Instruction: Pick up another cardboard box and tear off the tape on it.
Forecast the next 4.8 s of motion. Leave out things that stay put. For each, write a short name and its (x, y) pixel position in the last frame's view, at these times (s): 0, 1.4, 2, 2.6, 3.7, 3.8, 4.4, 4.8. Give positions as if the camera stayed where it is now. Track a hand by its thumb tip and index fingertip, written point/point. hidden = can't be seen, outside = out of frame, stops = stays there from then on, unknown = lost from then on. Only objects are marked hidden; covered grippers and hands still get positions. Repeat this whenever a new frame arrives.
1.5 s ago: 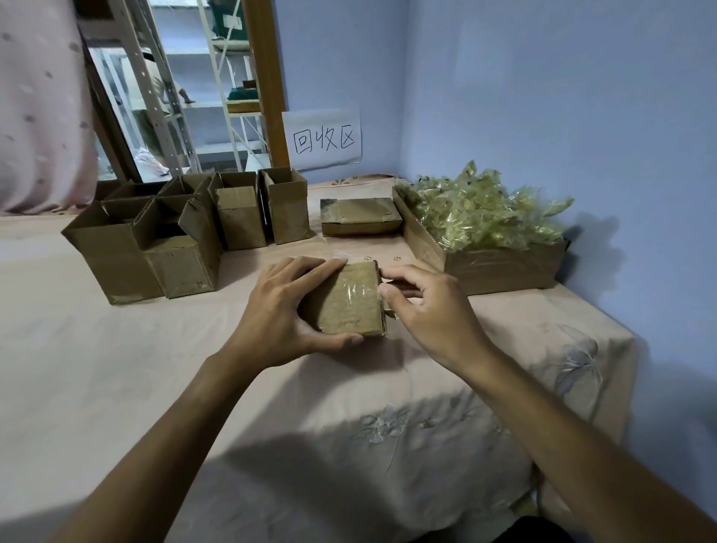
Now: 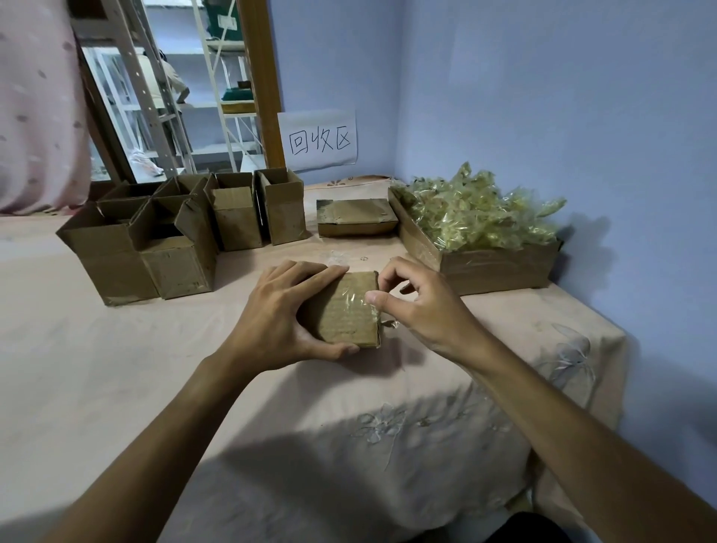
small brown cardboard box: (337, 310) (343, 305) (343, 302) (341, 301) (341, 299) (341, 299) stops
strip of clear yellowish tape: (364, 299) (366, 295) (363, 292) (360, 291) (359, 289) (359, 288) (359, 281) (358, 279)
left hand: (356, 349)/(344, 268) (363, 339)/(343, 262) (364, 336)/(344, 262) (363, 334)/(344, 259) (363, 332)/(346, 257) stops
right hand: (367, 295)/(382, 295) (358, 286)/(360, 282) (358, 281)/(360, 279) (360, 278)/(358, 274) (358, 279)/(358, 276) (358, 278)/(359, 278) (355, 271)/(355, 271) (357, 270)/(364, 272)

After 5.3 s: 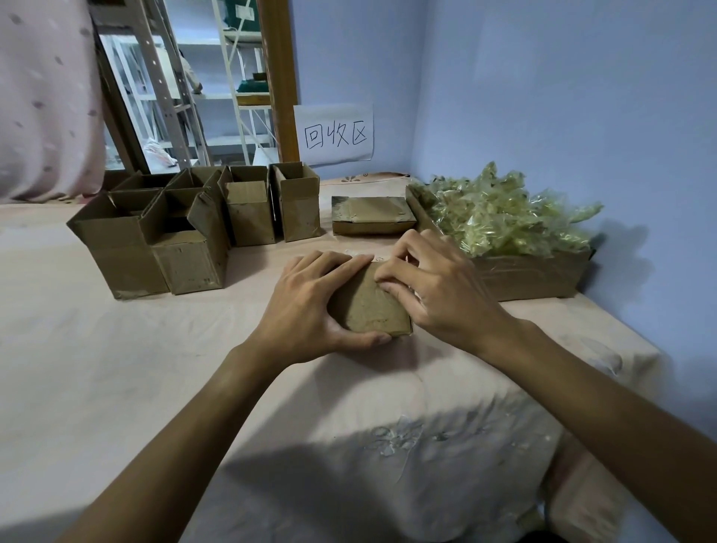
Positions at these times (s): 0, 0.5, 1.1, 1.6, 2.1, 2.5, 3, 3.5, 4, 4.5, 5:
small brown cardboard box: (366, 301) (366, 299) (368, 298) (363, 300) (335, 298) (266, 316) (261, 310) (284, 312) stops
strip of clear yellowish tape: (381, 283) (394, 290) (418, 296) (419, 298) (372, 297) (258, 328) (244, 310) (248, 317) (260, 295) (254, 294) (249, 303)
left hand: (387, 336)/(366, 257) (387, 333)/(370, 253) (387, 333)/(370, 255) (382, 339)/(364, 259) (336, 341)/(316, 254) (260, 342)/(242, 279) (240, 333)/(231, 290) (236, 327)/(242, 300) (234, 321)/(244, 298) stops
right hand: (383, 276)/(382, 275) (401, 280)/(404, 283) (433, 286)/(432, 289) (418, 288)/(428, 288) (370, 285)/(370, 286) (251, 313)/(253, 314) (247, 294)/(248, 304) (244, 303)/(242, 315) (274, 284)/(284, 267) (237, 318)/(272, 289) (237, 320)/(271, 312)

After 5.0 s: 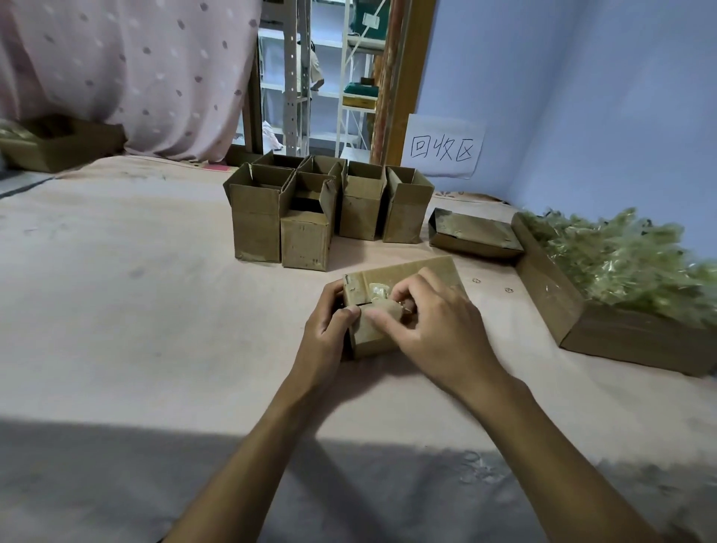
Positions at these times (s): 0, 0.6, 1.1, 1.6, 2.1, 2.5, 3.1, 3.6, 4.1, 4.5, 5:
small brown cardboard box: (401, 306) (404, 311) (402, 311) (401, 311) (409, 315) (410, 315) (412, 323) (413, 326) (431, 322) (425, 322) (423, 315)
strip of clear yellowish tape: (382, 293) (413, 292) (402, 284) (405, 285) (455, 294) (445, 299) (465, 307) (477, 308) (489, 311) (480, 321) (480, 294)
left hand: (354, 308)/(363, 285) (364, 308)/(370, 289) (362, 310)/(367, 289) (364, 310)/(368, 290) (360, 309)/(374, 289) (360, 308)/(372, 289) (361, 315)/(375, 295) (363, 315)/(377, 296) (432, 311)/(435, 275) (434, 297)/(444, 276) (433, 276)/(440, 262)
right hand: (372, 306)/(397, 307) (429, 280)/(430, 300) (420, 284)/(432, 270) (410, 288)/(410, 292) (467, 279)/(467, 278) (433, 314)/(454, 292) (474, 298)/(466, 316) (494, 302)/(492, 307) (501, 307)/(517, 300) (501, 308)/(493, 321) (464, 299)/(491, 294)

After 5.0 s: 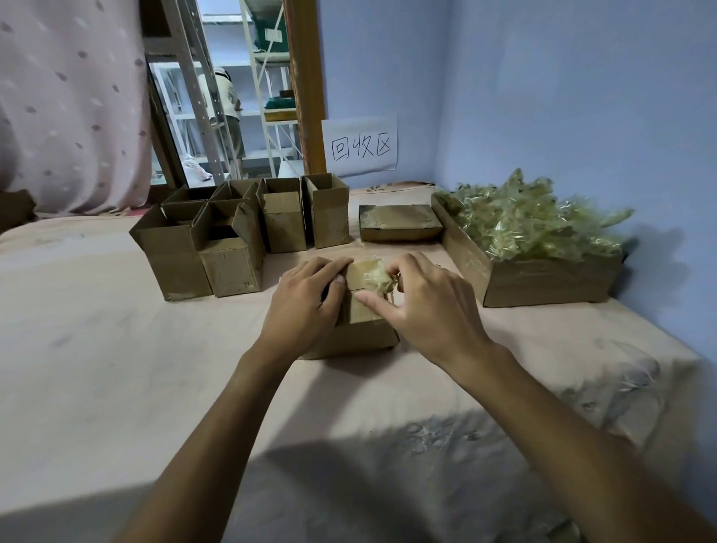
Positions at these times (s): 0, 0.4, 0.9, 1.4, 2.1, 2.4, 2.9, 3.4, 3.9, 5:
small brown cardboard box: (342, 311) (342, 311) (341, 312) (343, 310) (343, 310) (355, 310) (370, 317) stops
strip of clear yellowish tape: (378, 280) (380, 276) (381, 287) (382, 290) (378, 277) (392, 288) (417, 299) (425, 295) (434, 294) (429, 303)
left hand: (338, 274)/(348, 259) (338, 274)/(347, 257) (337, 275)/(348, 258) (341, 273)/(351, 257) (342, 270)/(353, 255) (359, 272)/(365, 260) (383, 279)/(388, 266) (384, 279)/(391, 268) (385, 278)/(392, 267) (382, 283)/(392, 270)
right hand: (360, 289)/(391, 277) (381, 277)/(386, 284) (394, 284)/(391, 294) (390, 280)/(373, 281) (375, 314)/(366, 296) (386, 326)/(385, 302) (403, 341)/(419, 317) (425, 324)/(443, 315) (433, 321)/(437, 285) (442, 297)/(430, 297)

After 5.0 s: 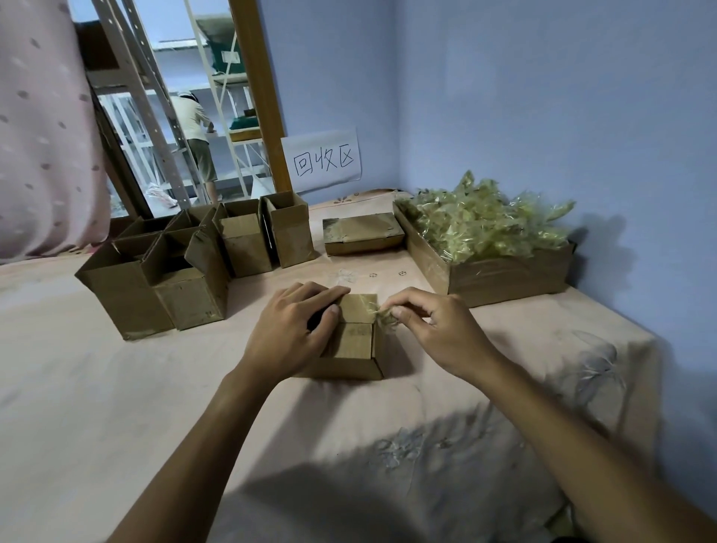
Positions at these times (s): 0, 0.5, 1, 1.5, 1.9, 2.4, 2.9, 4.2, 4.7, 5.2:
strip of clear yellowish tape: (384, 316) (382, 306) (366, 299) (366, 301) (362, 300) (369, 300) (373, 302) (386, 296) (396, 294) (381, 304)
left hand: (334, 302)/(346, 286) (331, 304)/(344, 287) (333, 308)/(344, 290) (330, 315)/(344, 294) stops
right hand: (396, 309)/(384, 309) (388, 288)/(407, 299) (370, 314)/(364, 278) (369, 317)/(370, 279) (373, 307)/(375, 296) (380, 296)/(374, 313) (381, 297)/(380, 307) (399, 294)/(389, 290) (405, 305)/(400, 286) (393, 297)/(383, 285)

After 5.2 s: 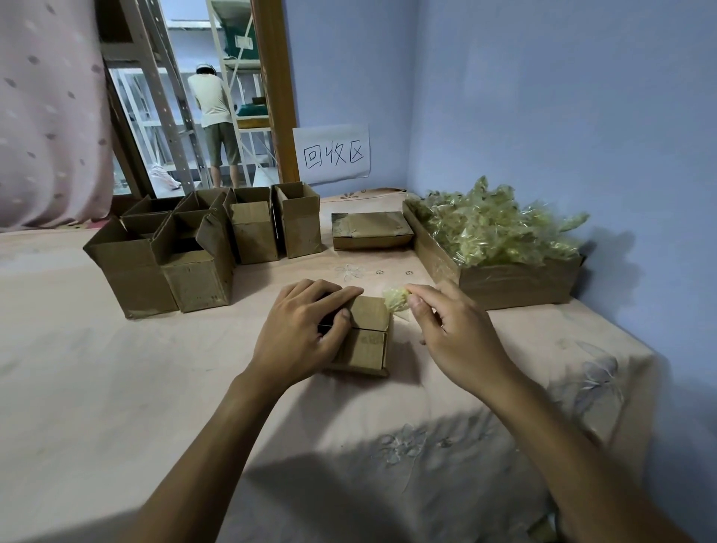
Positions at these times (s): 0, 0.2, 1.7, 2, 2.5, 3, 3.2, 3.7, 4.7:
small brown cardboard box: (342, 334) (342, 332) (444, 312) (468, 310) (473, 306) (470, 308) (473, 309) (397, 313) (330, 327)
strip of clear yellowish tape: (397, 300) (402, 295) (587, 229) (568, 201) (538, 205) hidden hidden hidden hidden
left hand: (343, 307)/(358, 286) (346, 303)/(359, 284) (488, 336)/(458, 249) (518, 322)/(472, 257) (519, 317)/(476, 253) (520, 320)/(477, 255) (523, 325)/(481, 255) (439, 340)/(410, 250) (359, 343)/(344, 262)
right hand: (410, 293)/(399, 282) (392, 305)/(404, 271) (573, 237)/(580, 202) (568, 206)/(577, 165) (530, 210)/(529, 194) (561, 197)/(565, 172) (542, 208)/(537, 190) (457, 258)/(443, 242) (382, 347)/(368, 267)

